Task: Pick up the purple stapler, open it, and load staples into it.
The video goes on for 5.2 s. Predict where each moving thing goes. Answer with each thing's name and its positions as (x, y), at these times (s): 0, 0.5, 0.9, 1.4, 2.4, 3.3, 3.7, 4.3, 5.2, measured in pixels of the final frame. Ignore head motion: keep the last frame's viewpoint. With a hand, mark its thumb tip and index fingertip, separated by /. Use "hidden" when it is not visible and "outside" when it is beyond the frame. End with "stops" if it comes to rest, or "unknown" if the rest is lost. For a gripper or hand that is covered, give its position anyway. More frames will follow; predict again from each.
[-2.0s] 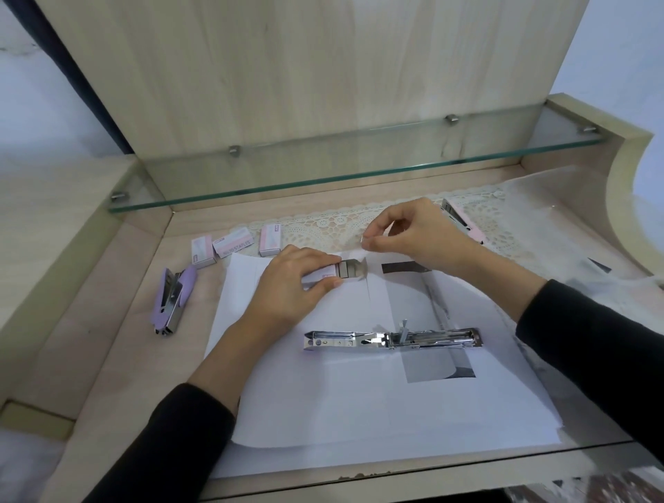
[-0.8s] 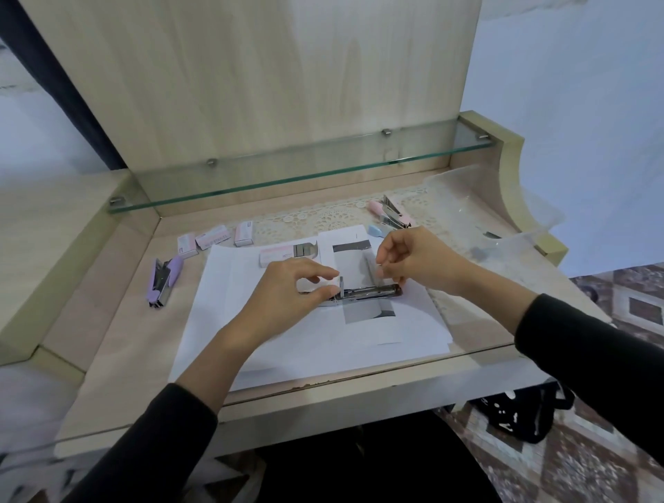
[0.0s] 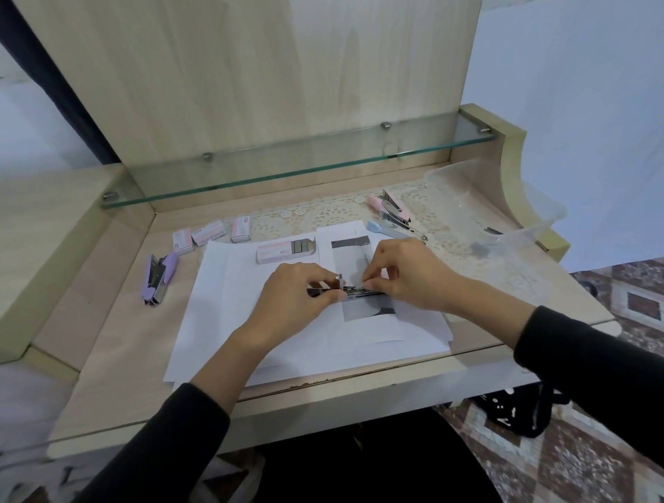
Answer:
silver stapler with purple tip: (348, 291) (345, 290) (346, 292) (351, 291) (351, 291) (352, 292) (352, 291) (366, 290) (335, 288)
left hand: (345, 290)/(343, 284) (343, 287)/(342, 283) (343, 289)/(343, 282) (343, 288)/(344, 282) (343, 289)/(348, 281) (341, 281)/(342, 275) (340, 282)/(340, 285) (361, 292)/(355, 301) (284, 288)/(287, 275)
right hand: (363, 281)/(359, 282) (359, 284)/(358, 280) (359, 291)/(356, 279) (367, 302)/(360, 287) (396, 281)/(402, 278) (389, 289)/(383, 284) (390, 289)/(389, 288) (390, 289)/(390, 287) (388, 287)/(390, 281)

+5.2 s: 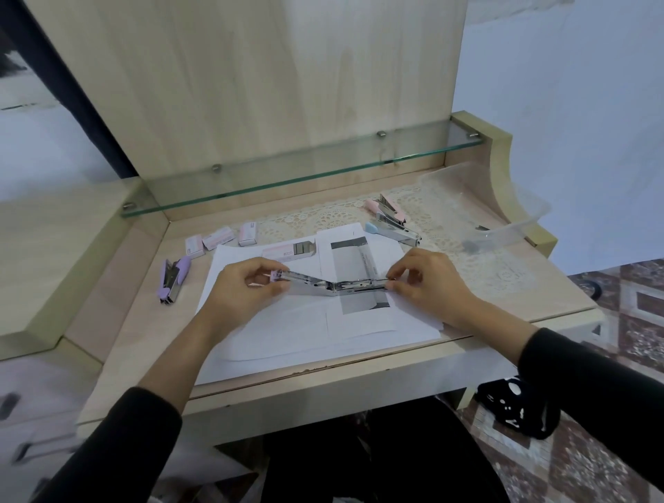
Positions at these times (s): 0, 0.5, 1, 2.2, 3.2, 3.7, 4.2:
silver stapler with purple tip: (336, 286) (374, 282) (379, 282) (353, 277) stops
small pink staple box: (283, 252) (283, 252) (283, 252) (284, 250) (279, 250) (276, 247) (274, 230)
left hand: (287, 284)/(290, 272) (369, 276)/(375, 261) (368, 277)/(377, 265) (288, 258)/(285, 243) (291, 259)/(282, 237) (286, 254)/(281, 237) (278, 229)/(277, 219)
right hand: (385, 282)/(386, 277) (392, 286)/(386, 266) (394, 285)/(381, 266) (311, 248)/(310, 243) (304, 249)/(298, 242) (302, 241)/(295, 237) (336, 236)/(332, 240)

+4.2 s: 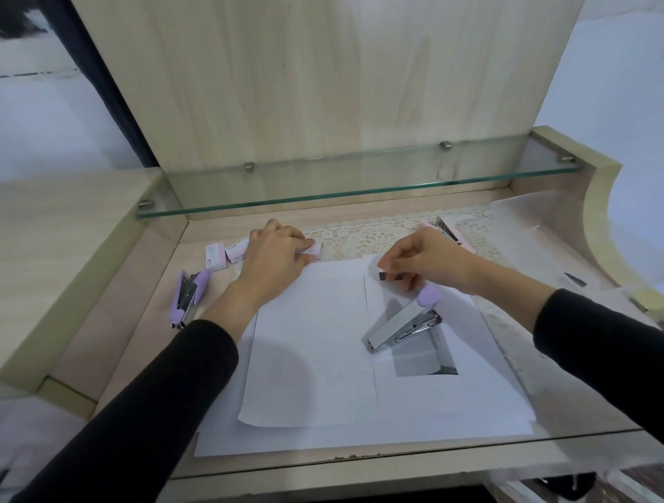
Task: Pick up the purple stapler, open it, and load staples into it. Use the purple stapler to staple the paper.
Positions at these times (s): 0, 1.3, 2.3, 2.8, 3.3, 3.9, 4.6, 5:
silver stapler with purple tip: (405, 322) (420, 327) (479, 323) (495, 331) (479, 328) (485, 324) (490, 346) (489, 333)
left hand: (314, 247)/(313, 234) (418, 346)/(416, 324) (443, 340)/(442, 330) (507, 370)/(496, 289) (489, 350)/(477, 297) (474, 358)/(452, 299) (446, 334)/(447, 304) (445, 321)/(446, 286)
right hand: (387, 267)/(382, 271) (461, 368)/(465, 355) (466, 346)/(462, 289) (452, 351)/(469, 291) (453, 339)/(454, 303) (470, 348)/(474, 297) (483, 334)/(454, 354) (493, 310)/(456, 326)

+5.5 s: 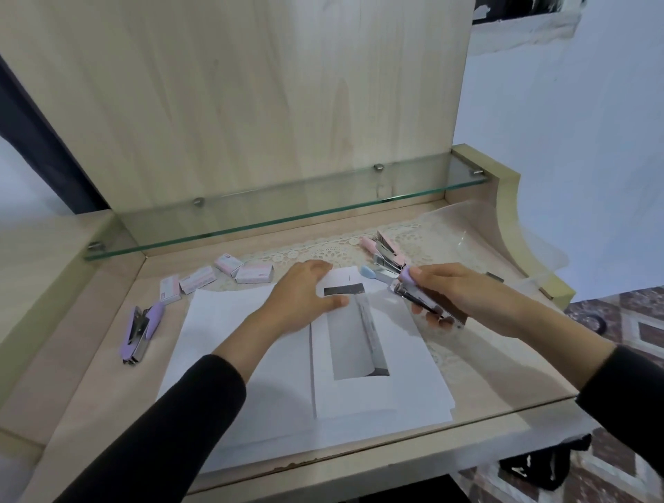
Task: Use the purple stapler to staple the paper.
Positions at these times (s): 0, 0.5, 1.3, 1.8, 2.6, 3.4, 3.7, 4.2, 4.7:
silver stapler with purple tip: (425, 297) (378, 286) (361, 317) (364, 308) (367, 309) (368, 311) (368, 310) (364, 304) (360, 311)
folded white paper with gray picture: (301, 347) (292, 373) (291, 352) (295, 346) (296, 345) (296, 345) (296, 346) (298, 345) (290, 347)
left hand: (348, 295)/(331, 261) (330, 290)/(328, 279) (343, 267)/(348, 263) (345, 263)/(350, 256) (346, 266)/(349, 259) (349, 265)/(354, 261) (347, 265)/(351, 261) (344, 262)/(349, 257) (339, 263)/(343, 257)
right hand: (403, 267)/(401, 300) (364, 274)/(365, 287) (357, 314)/(378, 316) (362, 315)/(390, 313) (361, 312)/(387, 310) (362, 317)/(387, 312) (362, 315)/(389, 311) (359, 311)/(389, 304) (356, 320)/(386, 314)

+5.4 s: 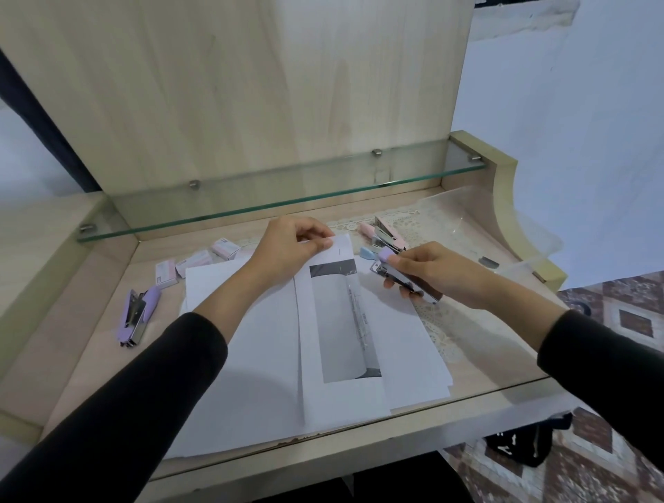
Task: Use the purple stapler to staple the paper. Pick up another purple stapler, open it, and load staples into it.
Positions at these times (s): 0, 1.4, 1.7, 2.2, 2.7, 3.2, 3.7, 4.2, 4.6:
silver stapler with purple tip: (405, 276) (366, 265) (365, 259) (370, 266) stops
purple stapler: (138, 315) (138, 315) (138, 315) (138, 315) (138, 315) (135, 307) (210, 278) (317, 320) (323, 314)
folded white paper with gray picture: (283, 332) (283, 369) stops
left hand: (328, 240)/(334, 237) (335, 315)/(322, 272) (337, 316)/(322, 272) (300, 286)/(300, 279) (122, 296)/(135, 306) (151, 300)/(122, 332) (218, 287)/(208, 277) (323, 326)/(308, 309) (334, 317)/(314, 306)
right hand: (381, 253)/(384, 287) (382, 259)/(382, 262) (376, 254)/(384, 255) (337, 264)/(344, 243) (322, 305)/(315, 288) (324, 303)/(317, 286) (324, 304)/(325, 284) (358, 291)/(339, 277) (371, 281)/(349, 278)

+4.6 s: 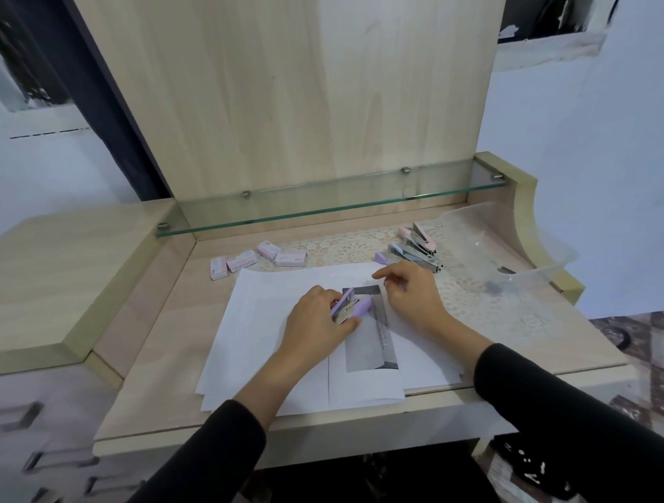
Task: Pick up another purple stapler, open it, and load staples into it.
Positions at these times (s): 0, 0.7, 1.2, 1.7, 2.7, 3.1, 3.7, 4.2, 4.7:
purple stapler: (351, 306) (370, 282) (369, 309) (368, 312) (361, 313) (358, 312) (364, 320) (376, 321) (375, 320)
left hand: (360, 309)/(343, 300) (383, 292)/(365, 257) (361, 307)/(375, 298) (371, 291)/(372, 281) (338, 285)/(342, 266) (317, 304)/(319, 286) (369, 334)/(381, 307) (369, 331)/(383, 316) (370, 328)/(378, 314)
right hand: (395, 281)/(375, 278) (372, 286)/(364, 290) (378, 295)/(362, 272) (367, 301)/(371, 295) (387, 309)/(393, 301) (413, 318)/(406, 311) (401, 316)/(394, 307) (395, 317)/(396, 313) (397, 315)/(398, 314)

